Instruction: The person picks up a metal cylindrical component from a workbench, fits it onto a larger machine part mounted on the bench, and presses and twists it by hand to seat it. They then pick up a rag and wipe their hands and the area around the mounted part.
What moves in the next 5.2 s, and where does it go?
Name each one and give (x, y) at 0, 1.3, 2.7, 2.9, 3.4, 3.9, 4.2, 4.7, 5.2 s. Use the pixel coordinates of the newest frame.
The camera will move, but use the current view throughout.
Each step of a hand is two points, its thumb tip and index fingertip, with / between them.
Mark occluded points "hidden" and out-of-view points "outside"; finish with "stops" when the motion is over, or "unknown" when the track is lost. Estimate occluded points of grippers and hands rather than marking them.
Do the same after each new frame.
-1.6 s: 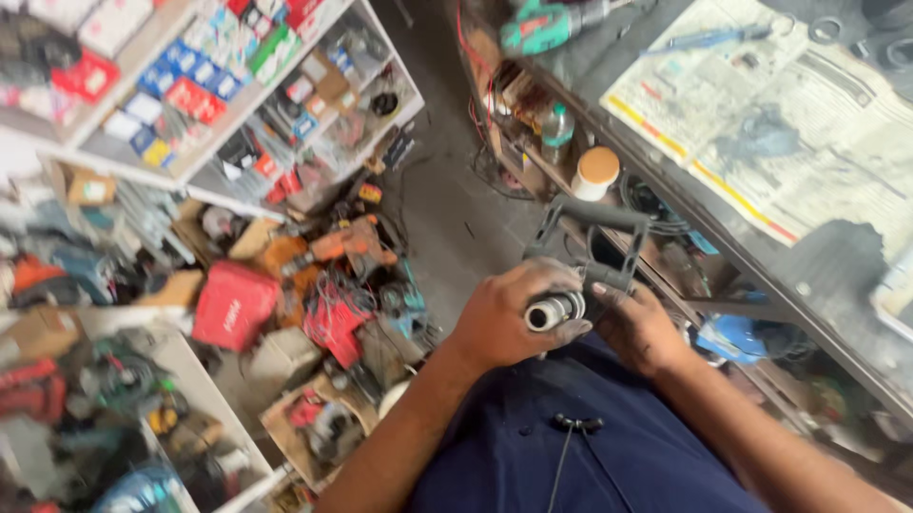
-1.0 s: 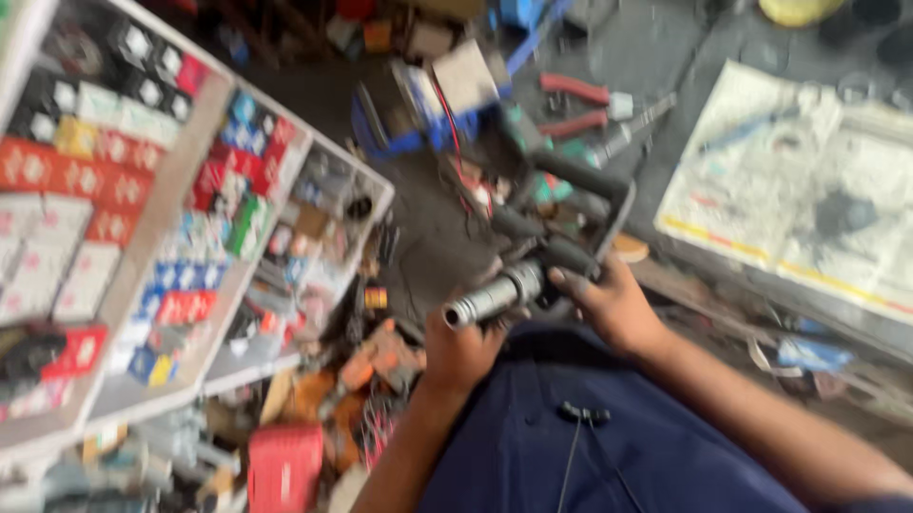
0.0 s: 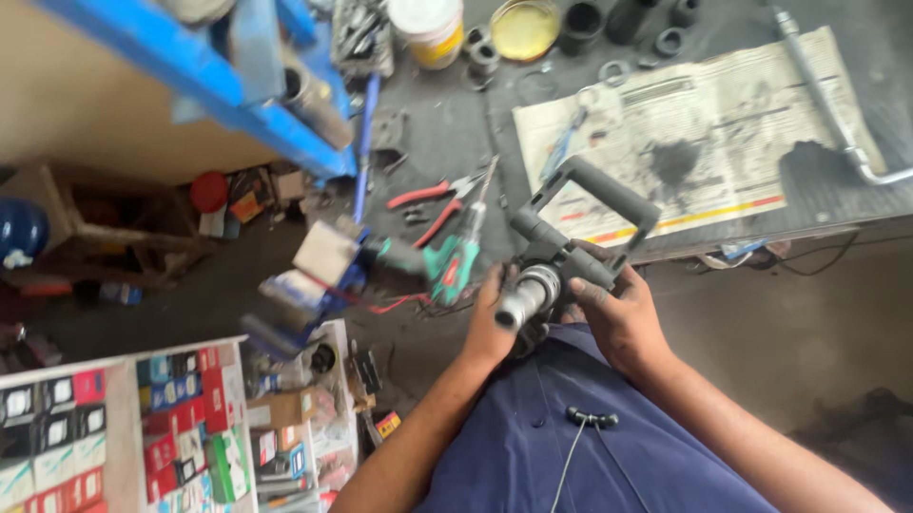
flanged metal cylinder: (529, 295) (616, 243) (649, 238) (640, 238) (635, 243) (628, 243) (642, 223) (584, 238) (550, 305)
black D-shaped tool handle: (588, 225) (655, 244) (716, 207) (867, 139) outside hidden hidden hidden hidden
dark grey rag: (528, 338) (584, 293) (587, 293) (596, 294) (582, 287) (578, 286) (573, 292) (461, 323) (423, 338)
left hand: (517, 272)/(526, 272) (583, 241)/(572, 237) (641, 269)/(621, 173) (631, 277)/(623, 210) (600, 263)/(591, 226) (576, 274)/(563, 270) (572, 289)/(561, 290) (459, 340)/(450, 316) (411, 338)/(400, 337)
right hand: (579, 281)/(575, 243) (707, 234)/(696, 263) (794, 229)/(764, 227) outside/(865, 195) outside (642, 272)/(645, 191) (614, 219)/(614, 219) (609, 180)/(581, 205) (589, 269)/(552, 268)

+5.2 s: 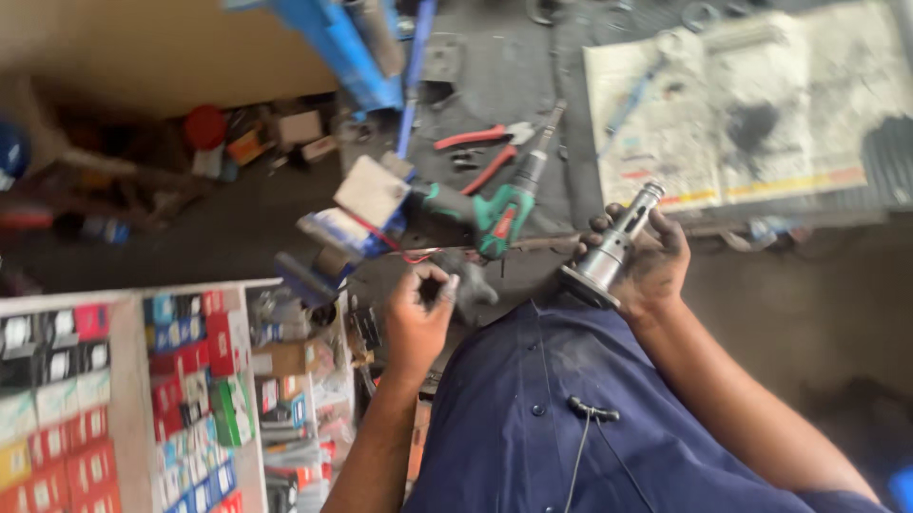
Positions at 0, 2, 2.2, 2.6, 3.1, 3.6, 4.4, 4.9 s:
flanged metal cylinder: (613, 249) (629, 177) (633, 173) (656, 162) (733, 152) (728, 119) stops
dark grey rag: (464, 282) (482, 150) stops
yellow and white grease pouch: hidden hidden outside outside (797, 169) (752, 202) (779, 170) (796, 183)
left hand: (454, 280)/(443, 278) (657, 237)/(602, 186) (660, 233)/(606, 180) (662, 236)/(616, 178) (754, 217)/(710, 151) (756, 193)/(744, 176) (772, 165)/(779, 139) (789, 181)/(789, 154)

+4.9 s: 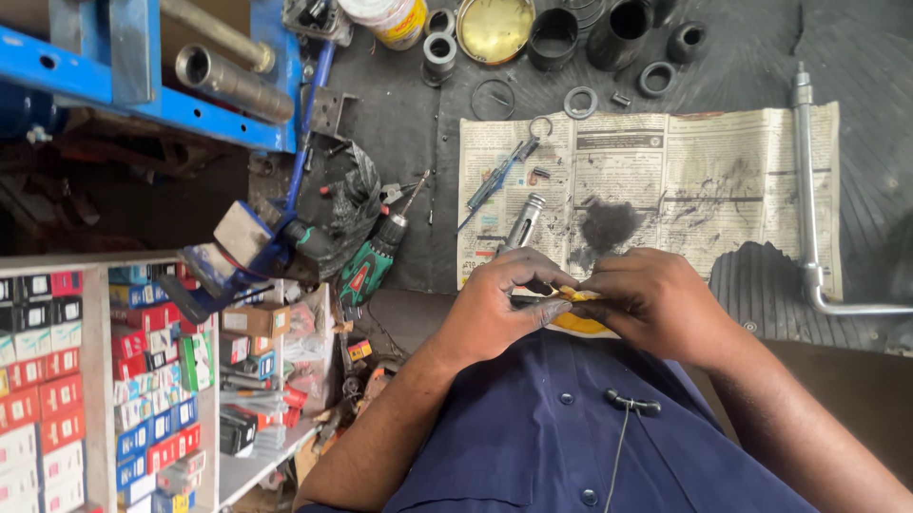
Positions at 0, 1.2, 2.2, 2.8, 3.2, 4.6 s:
flanged metal cylinder: (522, 231) (513, 257) (515, 349) (541, 311) (544, 301) (539, 296)
left hand: (562, 310)/(568, 285) (522, 314)/(473, 231) (469, 430)/(469, 269) (471, 332)/(508, 274) (472, 330)/(507, 263) (506, 336)/(541, 285)
right hand: (596, 316)/(584, 293) (791, 183)/(840, 155) (599, 252)/(565, 280) (589, 195)/(590, 237) (583, 177)/(584, 217) (555, 168)/(559, 206)

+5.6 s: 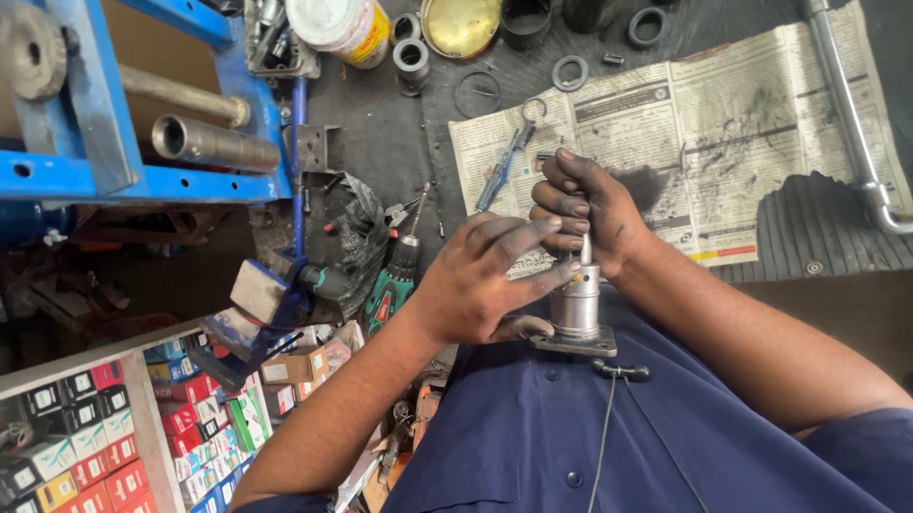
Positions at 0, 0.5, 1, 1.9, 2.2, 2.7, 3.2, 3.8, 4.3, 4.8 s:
flanged metal cylinder: (578, 285) (575, 284) (574, 285) (581, 290) (571, 272) (575, 286) (569, 273) (574, 270) (580, 262) (587, 257)
left hand: (554, 328)/(566, 272) (556, 343)/(571, 279) (556, 344)/(580, 275) (567, 346)/(574, 282) (504, 308)/(534, 250) (545, 325)/(552, 278) (549, 308)/(547, 269) (540, 311)/(551, 269) (550, 338)/(579, 268) (560, 332)/(571, 251)
right hand: (565, 148)/(577, 186) (561, 148)/(574, 187) (559, 150)/(567, 186) (555, 150)/(568, 188) (563, 174)/(550, 211) (594, 179)/(556, 217) (577, 175)/(553, 209) (588, 164)/(553, 210) (600, 154)/(564, 205) (605, 148)/(572, 199)

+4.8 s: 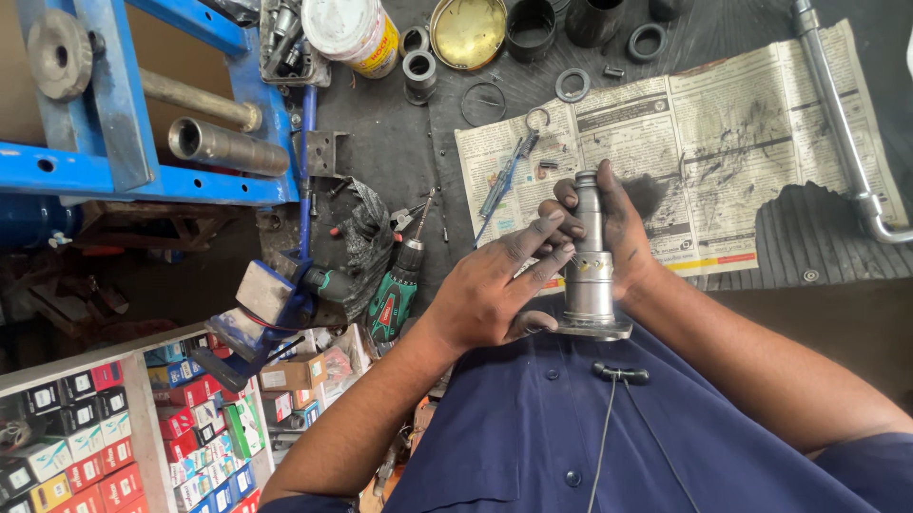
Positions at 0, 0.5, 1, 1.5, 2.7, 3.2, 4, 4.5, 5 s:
flanged metal cylinder: (589, 261) (585, 244) (556, 257) (530, 279) (740, 248) (879, 186) (838, 204) (823, 195) (823, 195)
yellow and white grease pouch: (909, 57) (909, 57) (909, 57) (909, 57) (909, 57) (909, 57) (907, 71) outside (841, 253)
left hand: (563, 331)/(574, 253) (528, 308)/(575, 246) (507, 344)/(554, 265) (503, 364)/(521, 271) (680, 309)/(651, 247) (813, 304)/(819, 205) outside (874, 140)/(881, 39) (854, 279)/(899, 198)
right hand: (607, 154)/(575, 203) (634, 124)/(583, 177) (625, 149)/(569, 187) (625, 189)/(566, 215) (661, 293)/(649, 255) (830, 245)/(789, 226) (789, 263)/(844, 240) outside outside/(898, 236)

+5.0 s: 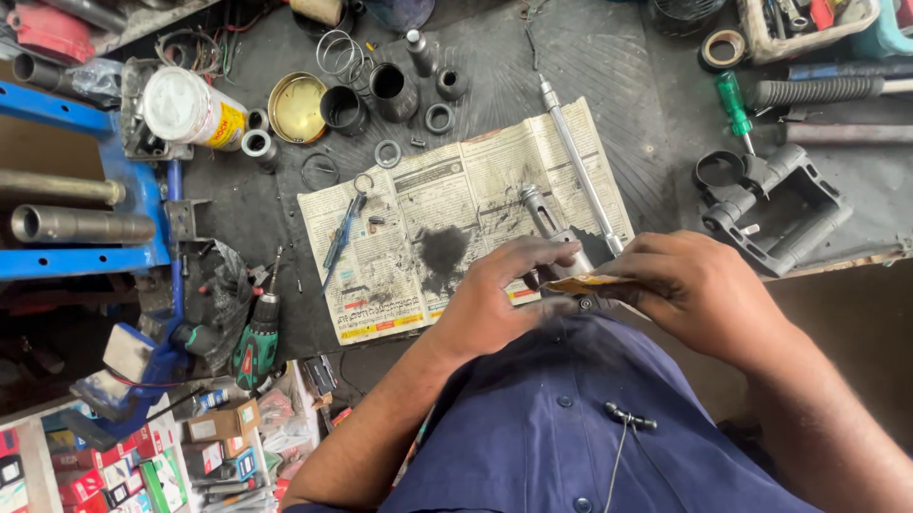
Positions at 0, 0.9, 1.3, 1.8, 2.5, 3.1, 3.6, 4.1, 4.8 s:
yellow and white grease pouch: (588, 286) (583, 292) (601, 310) (629, 148) (620, 140) stops
left hand: (568, 311)/(571, 248) (566, 307)/(574, 273) (572, 317)/(574, 279) (498, 260)/(540, 251) (525, 264)/(532, 253) (541, 271)/(551, 241) (527, 264)/(543, 243) (538, 256)/(563, 230) (518, 242)/(545, 228)
right hand: (638, 302)/(612, 272) (608, 303)/(599, 279) (602, 303)/(597, 280) (646, 133)/(659, 83) (585, 313)/(575, 281) (535, 296)/(548, 277) stops

